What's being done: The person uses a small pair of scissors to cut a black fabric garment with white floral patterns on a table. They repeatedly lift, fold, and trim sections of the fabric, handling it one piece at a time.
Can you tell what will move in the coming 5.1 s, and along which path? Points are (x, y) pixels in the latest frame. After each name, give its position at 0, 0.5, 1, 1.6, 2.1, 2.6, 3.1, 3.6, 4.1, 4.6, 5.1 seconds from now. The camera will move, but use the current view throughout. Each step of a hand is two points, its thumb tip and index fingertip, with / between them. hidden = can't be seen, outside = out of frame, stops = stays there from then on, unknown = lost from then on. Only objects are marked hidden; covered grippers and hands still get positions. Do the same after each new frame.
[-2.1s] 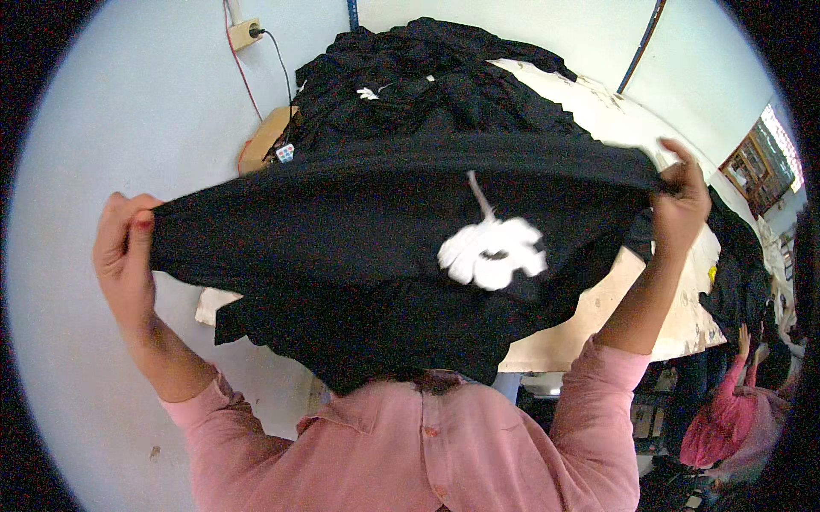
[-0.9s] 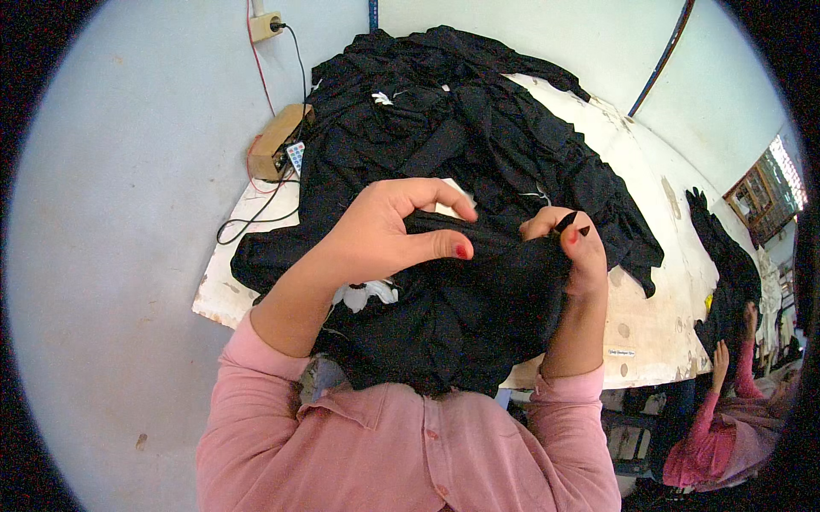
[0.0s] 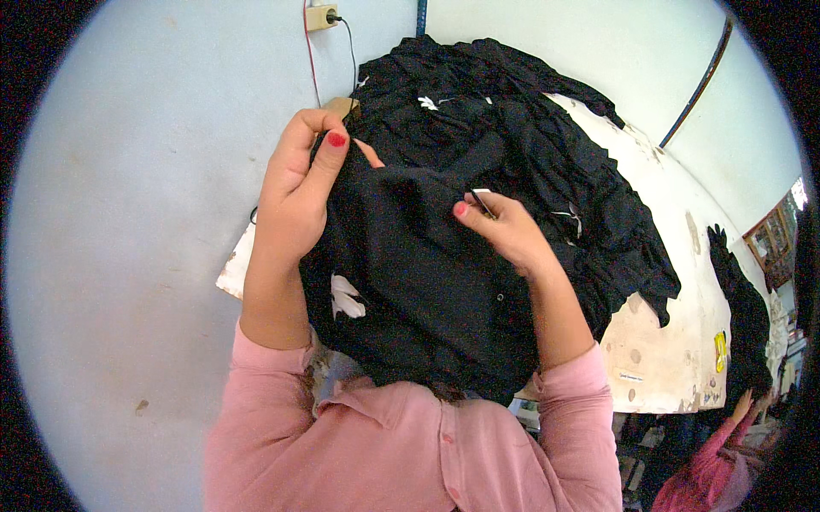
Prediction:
black shirt with white flower: (416, 269) (439, 276) (441, 327) (473, 303) (423, 279) (424, 284) (403, 255) (433, 281) (424, 280) (414, 272) (436, 274)
small yellow-handled thread scissors: (484, 205) (658, 189) (532, 294) (606, 303) (644, 308) (641, 312) (639, 316) (636, 320) (531, 270) (475, 313) (475, 365)
left hand: (341, 132)/(348, 138) (343, 237)/(347, 218) (514, 263)/(554, 238) (367, 333)/(355, 265) (237, 267)/(231, 241) (372, 274)/(379, 250) (304, 279)/(313, 259) (403, 277)/(401, 255) (408, 291)/(407, 289) (409, 269)/(401, 269) (419, 272)/(421, 263)
right hand: (450, 209)/(462, 202) (641, 171)/(627, 164) (550, 248)/(562, 210) (628, 252)/(638, 243) (628, 301)/(630, 295) (465, 178)/(491, 180) (600, 145)/(589, 141) (627, 314)/(635, 309) (503, 268)/(507, 271) (462, 315)/(454, 293) (478, 366)/(463, 350)

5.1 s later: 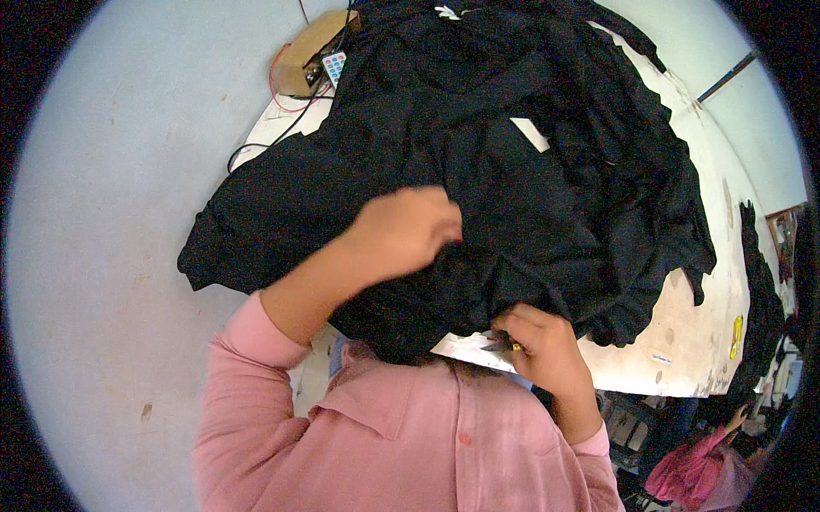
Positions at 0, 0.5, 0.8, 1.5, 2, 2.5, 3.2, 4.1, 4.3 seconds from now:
black shirt with white flower: (468, 230) (471, 222) (458, 237) (451, 249) (472, 259) (481, 271) (478, 263) (483, 268) (485, 270)
small yellow-handled thread scissors: (509, 343) (514, 277) (517, 272) (633, 289) (553, 252) (557, 254) (575, 286) (512, 332) (512, 333)
left hand: (445, 225)/(448, 213) (477, 264)/(474, 217) (450, 306)/(442, 207) (468, 375)/(498, 318) (432, 300)/(412, 202) (511, 256)/(499, 233) (390, 258)/(395, 229) (537, 234)/(545, 211) (534, 227)/(541, 204)
right hand: (512, 344)/(497, 325) (477, 280)/(495, 239) (484, 295)/(514, 240) (619, 283)/(626, 276) (527, 258)/(559, 211) (524, 267)/(563, 213) (549, 253)/(563, 232) (515, 331)/(510, 313) (519, 331)/(511, 315)

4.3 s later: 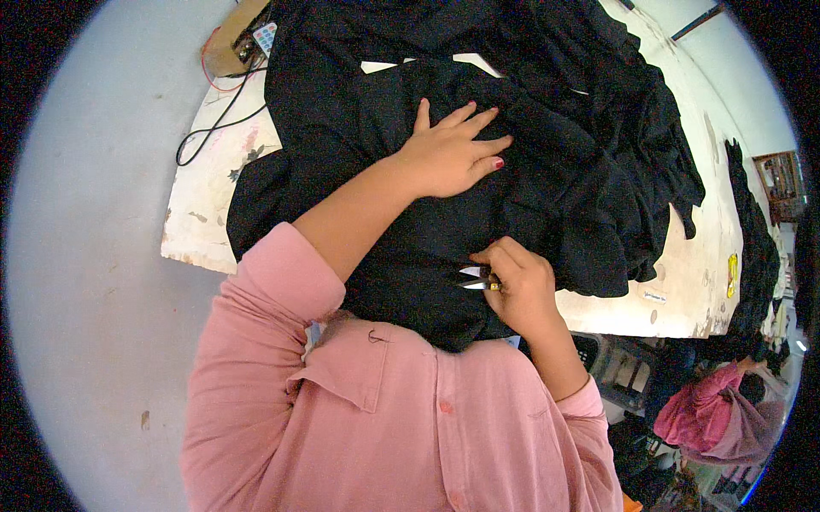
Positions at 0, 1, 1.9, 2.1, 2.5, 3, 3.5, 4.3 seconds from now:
black shirt with white flower: (448, 215) (374, 238) (423, 232) (427, 238) (407, 236) (404, 240) (403, 228) (401, 228)
small yellow-handled thread scissors: (484, 279) hidden (488, 276) (508, 171) (428, 164) (460, 124) (454, 195) (472, 178)
left hand: (495, 163)/(501, 138) (46, 222)/(54, 194) (297, 104)/(323, 103) (329, 151)/(346, 136) (333, 190)/(359, 168) (349, 162)/(304, 118) (303, 133)/(353, 111) (374, 171)/(380, 142)
right hand: (493, 277)/(480, 259) (589, 202)/(597, 188) (471, 276)/(468, 263) (456, 178)/(467, 158) (382, 159)/(381, 165) (416, 112)/(402, 117) (415, 145)/(396, 142) (470, 197)/(471, 138)

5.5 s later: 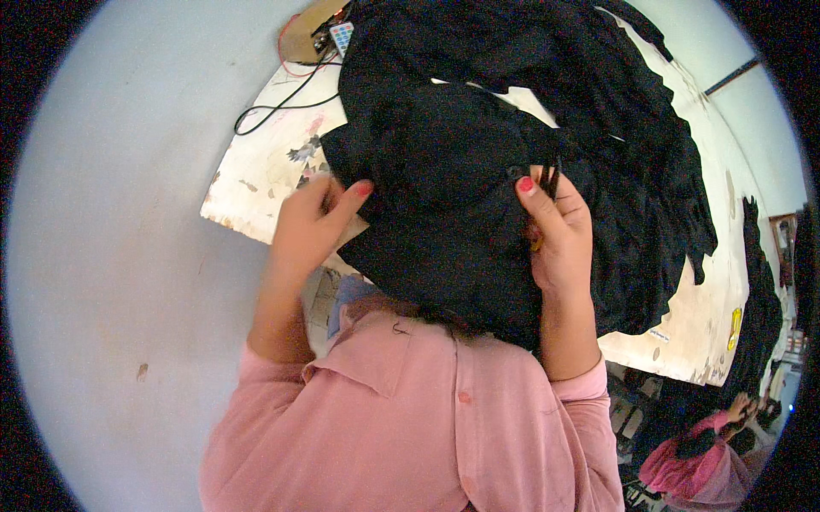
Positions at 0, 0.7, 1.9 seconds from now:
black shirt with white flower: (461, 218) (480, 219) (476, 210)
small yellow-handled thread scissors: (545, 198) (542, 256) (514, 240)
left hand: (368, 187)/(340, 207) (440, 236)/(462, 219) (455, 232)/(484, 216)
right hand: (518, 180)/(516, 181) (505, 261)/(539, 212) (523, 257)/(528, 223)

